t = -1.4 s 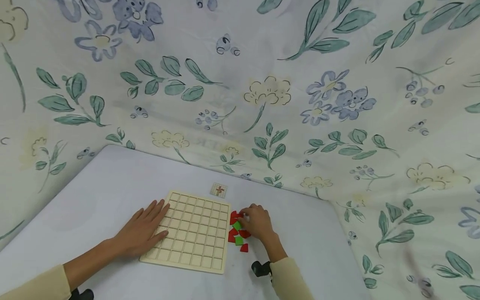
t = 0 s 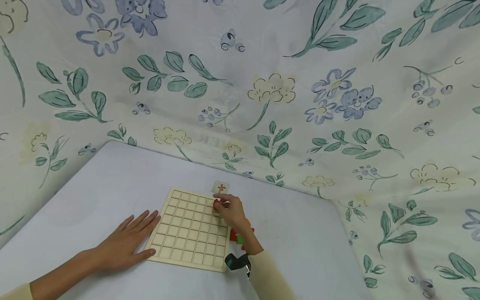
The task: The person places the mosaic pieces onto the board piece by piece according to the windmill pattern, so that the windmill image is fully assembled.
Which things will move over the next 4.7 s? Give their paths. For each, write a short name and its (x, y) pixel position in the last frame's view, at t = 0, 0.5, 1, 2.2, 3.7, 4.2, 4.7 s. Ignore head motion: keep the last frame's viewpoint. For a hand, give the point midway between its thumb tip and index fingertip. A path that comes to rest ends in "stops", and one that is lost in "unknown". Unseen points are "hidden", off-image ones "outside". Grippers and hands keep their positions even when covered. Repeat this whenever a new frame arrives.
red quarter-circle mosaic piece: (217, 203) (202, 207) stops
red quarter-circle mosaic piece: (248, 233) (248, 233) (248, 233) (248, 233) (252, 232) (238, 222) (229, 221)
right hand: (209, 201) (199, 205) (195, 207) (237, 220) (247, 232) (234, 221) (224, 218)

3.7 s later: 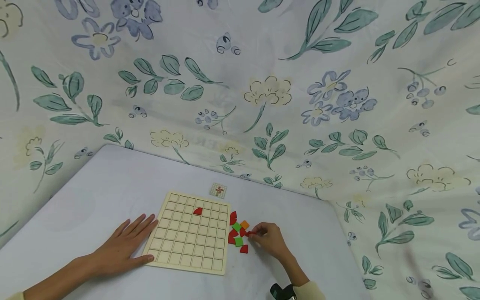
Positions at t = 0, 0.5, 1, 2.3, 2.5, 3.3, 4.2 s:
red quarter-circle mosaic piece: (250, 234) (236, 224) (227, 224) (196, 220) stops
right hand: (245, 234) (232, 223) (222, 221) (193, 219) (193, 218) (190, 220) (212, 215)

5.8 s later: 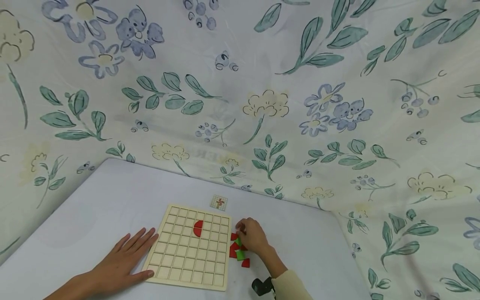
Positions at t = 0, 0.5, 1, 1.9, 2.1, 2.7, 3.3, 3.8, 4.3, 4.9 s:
red quarter-circle mosaic piece: (239, 230) (243, 232) (240, 232) (205, 231) stops
right hand: (232, 232) (236, 236) (232, 232) (202, 231) (201, 231) (201, 232) (221, 234) (235, 237) (228, 237) (228, 237)

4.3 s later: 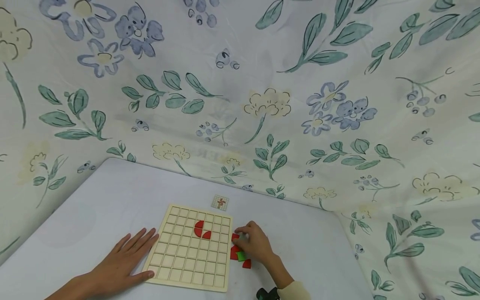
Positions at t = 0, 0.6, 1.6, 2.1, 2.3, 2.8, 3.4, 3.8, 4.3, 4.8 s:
red quarter-circle mosaic piece: (235, 237) (236, 235) (216, 237) stops
right hand: (229, 237) (229, 237) (211, 235) (209, 236) (212, 235) (227, 240) (228, 247) (229, 252) (230, 254) (228, 249)

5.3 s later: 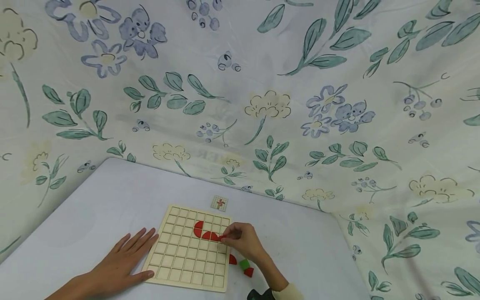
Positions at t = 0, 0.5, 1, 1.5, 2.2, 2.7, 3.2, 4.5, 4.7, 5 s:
red quarter-circle mosaic piece: (223, 238) (214, 231) (207, 232) (205, 231) (199, 238) (193, 242) stops
right hand: (217, 239) (206, 232) (201, 232) (198, 231) (194, 237) (191, 240) (186, 242) (235, 254) (239, 254) (235, 255)

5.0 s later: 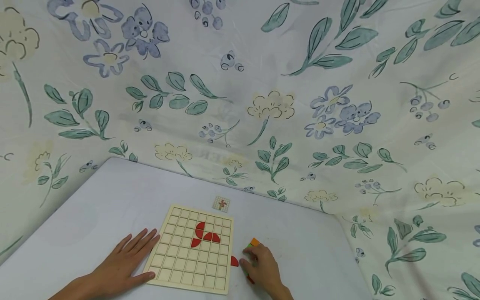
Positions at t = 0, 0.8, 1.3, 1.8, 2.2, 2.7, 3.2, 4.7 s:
red quarter-circle mosaic piece: (235, 262) (234, 260) (232, 248) (211, 249) (205, 246) (193, 239) (189, 239) (188, 239)
right hand: (236, 257) (228, 259) (224, 249) (207, 249) (198, 244) (187, 234) (180, 231) (202, 235)

